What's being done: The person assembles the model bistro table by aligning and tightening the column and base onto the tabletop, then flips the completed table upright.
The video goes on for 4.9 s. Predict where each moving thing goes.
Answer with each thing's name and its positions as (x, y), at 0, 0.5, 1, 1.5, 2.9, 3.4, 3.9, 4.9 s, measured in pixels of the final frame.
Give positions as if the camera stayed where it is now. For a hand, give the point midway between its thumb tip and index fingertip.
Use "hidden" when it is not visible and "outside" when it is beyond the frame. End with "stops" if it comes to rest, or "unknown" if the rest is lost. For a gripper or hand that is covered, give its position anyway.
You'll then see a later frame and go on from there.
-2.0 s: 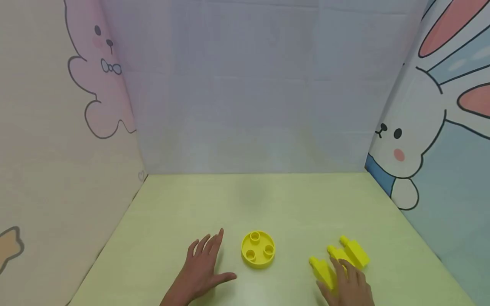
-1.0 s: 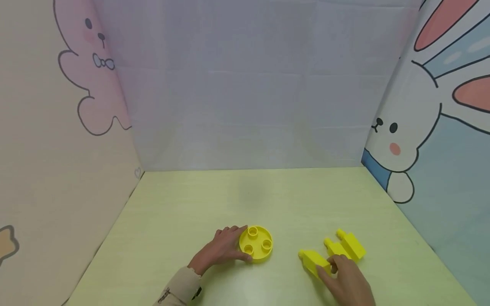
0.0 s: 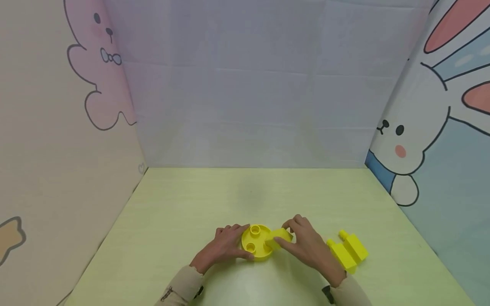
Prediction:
yellow square leg with threaded peg: (278, 239) (276, 236) (276, 236) (277, 235) (273, 237) (270, 235) (270, 234) (267, 231)
right hand: (277, 236) (272, 231) (273, 233) (274, 234) (273, 237) (271, 235) (268, 233) (270, 228)

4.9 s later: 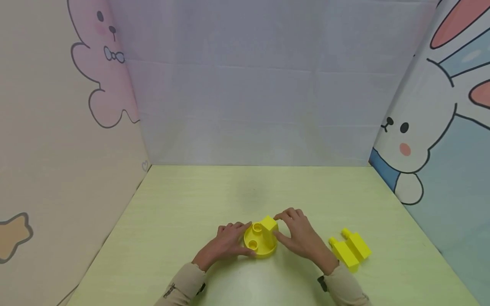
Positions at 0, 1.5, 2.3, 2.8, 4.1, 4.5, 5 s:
yellow square leg with threaded peg: (269, 229) (279, 233) (275, 236) (270, 235) (269, 230) (273, 229) (277, 231)
right hand: (272, 226) (277, 233) (274, 237) (270, 236) (267, 225) (274, 226) (276, 230)

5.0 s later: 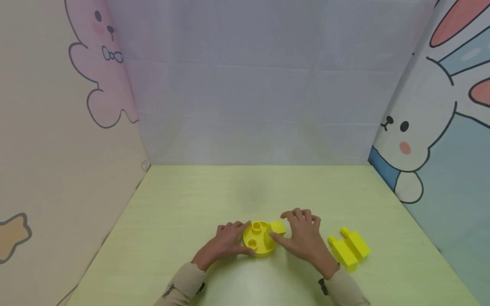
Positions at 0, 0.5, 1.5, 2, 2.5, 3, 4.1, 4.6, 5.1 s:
yellow square leg with threaded peg: (344, 253) (344, 253) (340, 253) (333, 243) (293, 214) (263, 216) (260, 219) stops
right hand: (276, 229) (277, 233) (345, 246) (340, 248) (295, 212) (264, 213) (258, 215) stops

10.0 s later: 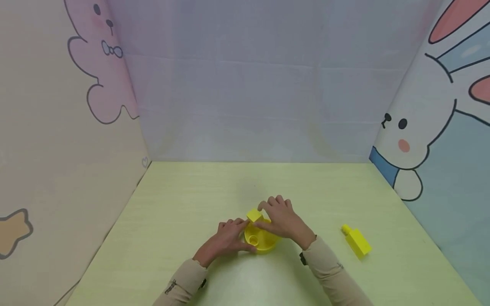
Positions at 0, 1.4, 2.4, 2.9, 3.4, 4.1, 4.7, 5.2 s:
yellow square leg with threaded peg: (357, 241) (357, 241) (357, 241) (357, 241) (358, 240) (356, 238) (319, 241) (272, 234)
right hand: (255, 219) (256, 210) (272, 206) (329, 218) (358, 238) (362, 251) (319, 239) (277, 233)

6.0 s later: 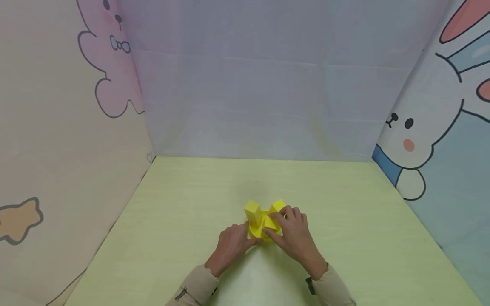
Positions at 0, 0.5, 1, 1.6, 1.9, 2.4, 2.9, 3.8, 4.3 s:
right hand: (266, 225) (263, 228) (267, 227) (263, 221) (269, 220) (275, 223) (276, 230) (267, 233) (263, 230)

